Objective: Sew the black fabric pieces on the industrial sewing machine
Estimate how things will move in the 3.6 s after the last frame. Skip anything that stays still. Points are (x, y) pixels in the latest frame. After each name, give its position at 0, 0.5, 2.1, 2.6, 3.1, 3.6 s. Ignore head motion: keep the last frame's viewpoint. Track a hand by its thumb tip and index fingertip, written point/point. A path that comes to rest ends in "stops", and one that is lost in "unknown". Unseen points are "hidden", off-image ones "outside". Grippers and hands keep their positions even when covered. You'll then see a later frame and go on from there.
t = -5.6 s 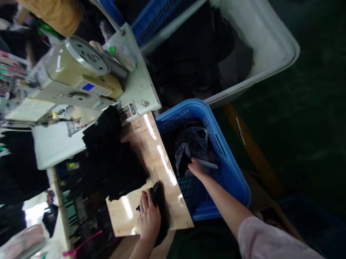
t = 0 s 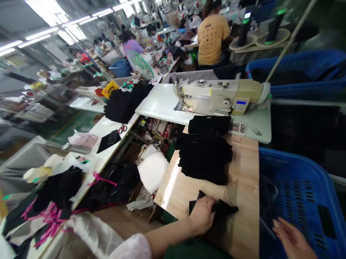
black fabric piece: (217, 211) (179, 203) (168, 219) (165, 202) (150, 168) (146, 90)
left hand: (213, 215)/(216, 203) (175, 210)/(179, 210) (155, 206)/(157, 204) (160, 185)/(159, 183) (142, 154)/(140, 152) (144, 83)/(145, 87)

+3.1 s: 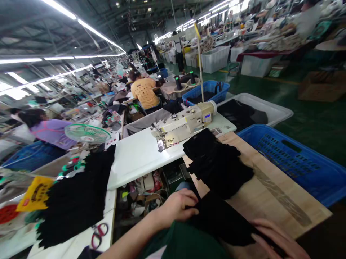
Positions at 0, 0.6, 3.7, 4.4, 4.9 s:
black fabric piece: (223, 218) (134, 149) (150, 163) (153, 158) (155, 158)
left hand: (201, 212)/(193, 215) (125, 145)/(127, 149) (150, 175)/(151, 168) (141, 155)/(143, 156) (146, 154)/(146, 154)
right hand: (256, 235)/(253, 228) (144, 142)/(144, 143) (159, 157)/(160, 160) (162, 155)/(162, 154) (162, 150)/(163, 150)

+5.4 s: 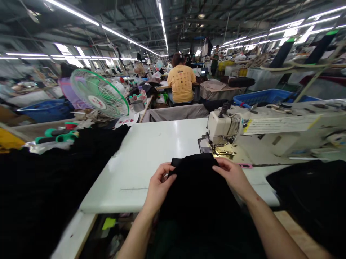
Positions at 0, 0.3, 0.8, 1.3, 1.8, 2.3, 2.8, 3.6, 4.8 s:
black fabric piece: (197, 187) (205, 196) (221, 205) (215, 188) (219, 191) (219, 195) (219, 196) (217, 188) (200, 178)
left hand: (176, 175)/(174, 172) (172, 182)/(175, 181) unknown
right hand: (212, 166)/(211, 162) (235, 174)/(231, 169) (243, 170)/(238, 170) (245, 168)/(240, 169) (248, 174)/(247, 169) (248, 174)/(249, 170) (249, 173)/(247, 169) (249, 166)/(250, 160) (218, 158)/(215, 154)

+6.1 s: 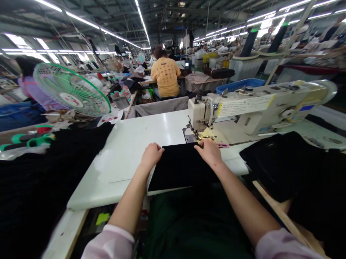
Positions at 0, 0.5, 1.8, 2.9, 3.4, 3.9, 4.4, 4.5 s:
black fabric piece: (181, 166) (183, 165) (184, 167) (183, 172) (167, 171) (181, 173) (184, 164) (184, 164)
left hand: (162, 149)/(160, 151) (161, 148)/(160, 148) (156, 152)/(152, 152) (158, 150)/(154, 152) (167, 137)/(165, 135) (188, 145)/(189, 144) (192, 138)/(191, 135) (192, 138)/(191, 134)
right hand: (197, 145)/(199, 147) (199, 145)/(201, 142) (206, 147)/(208, 144) (206, 148)/(209, 145) (197, 172)/(200, 173) (211, 184)/(205, 185) (215, 174)/(209, 173) (215, 173)/(209, 173)

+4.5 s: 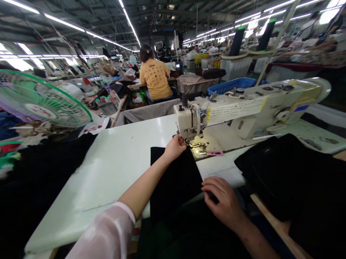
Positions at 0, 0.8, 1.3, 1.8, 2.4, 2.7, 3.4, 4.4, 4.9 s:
black fabric piece: (174, 180) (175, 179) (174, 177) (173, 170) (171, 160) (169, 152) (166, 140) (164, 137) (164, 140)
left hand: (183, 147)/(182, 143) (183, 145)/(182, 141) (183, 143)/(182, 140) (193, 195)/(200, 188) (193, 184)/(197, 177) (190, 175)/(194, 167) (184, 155)/(189, 152) (183, 150)/(187, 146) (183, 150)/(179, 139)
right hand: (209, 191)/(202, 192) (209, 190)/(202, 190) (208, 189)/(202, 188) (209, 190)/(201, 187) (204, 177)/(195, 175) (199, 169)/(192, 167) (192, 155)/(188, 153) (192, 159)/(188, 155) (194, 159)/(189, 156)

